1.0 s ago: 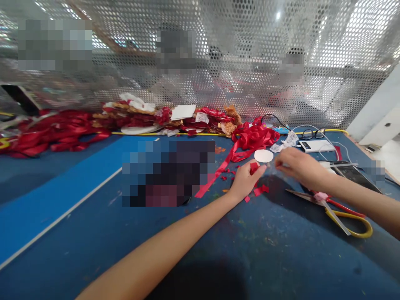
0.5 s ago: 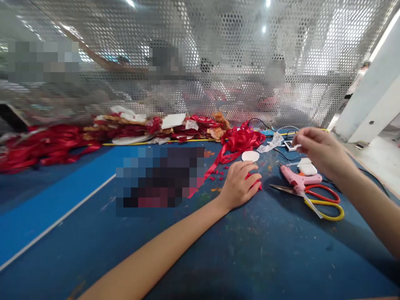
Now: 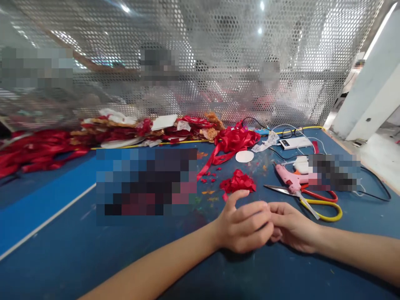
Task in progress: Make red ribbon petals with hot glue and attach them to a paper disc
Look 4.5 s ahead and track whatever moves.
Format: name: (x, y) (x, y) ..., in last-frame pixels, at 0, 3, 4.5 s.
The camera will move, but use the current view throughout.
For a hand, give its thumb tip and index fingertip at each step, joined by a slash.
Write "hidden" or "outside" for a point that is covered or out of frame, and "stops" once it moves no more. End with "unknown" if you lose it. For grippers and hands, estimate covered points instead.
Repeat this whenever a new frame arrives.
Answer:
left hand: (267, 227)/(269, 227) (259, 204)/(262, 217) (265, 218)/(267, 223)

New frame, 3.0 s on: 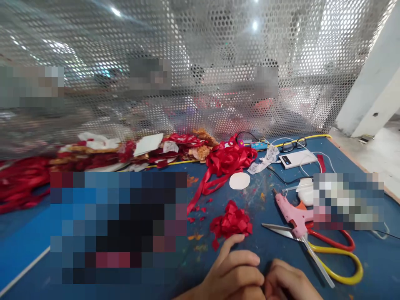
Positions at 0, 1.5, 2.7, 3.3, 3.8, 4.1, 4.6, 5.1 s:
folded red ribbon piece: hidden hidden hidden hidden hidden (270, 274) (272, 288) (267, 254)
left hand: (254, 291)/(260, 298) (264, 297)/outside (243, 240)/(251, 228) (236, 223)/(241, 222) (235, 223)/(237, 226) (269, 271)/(270, 273) (271, 293)/(256, 289) (274, 266)/(270, 264)

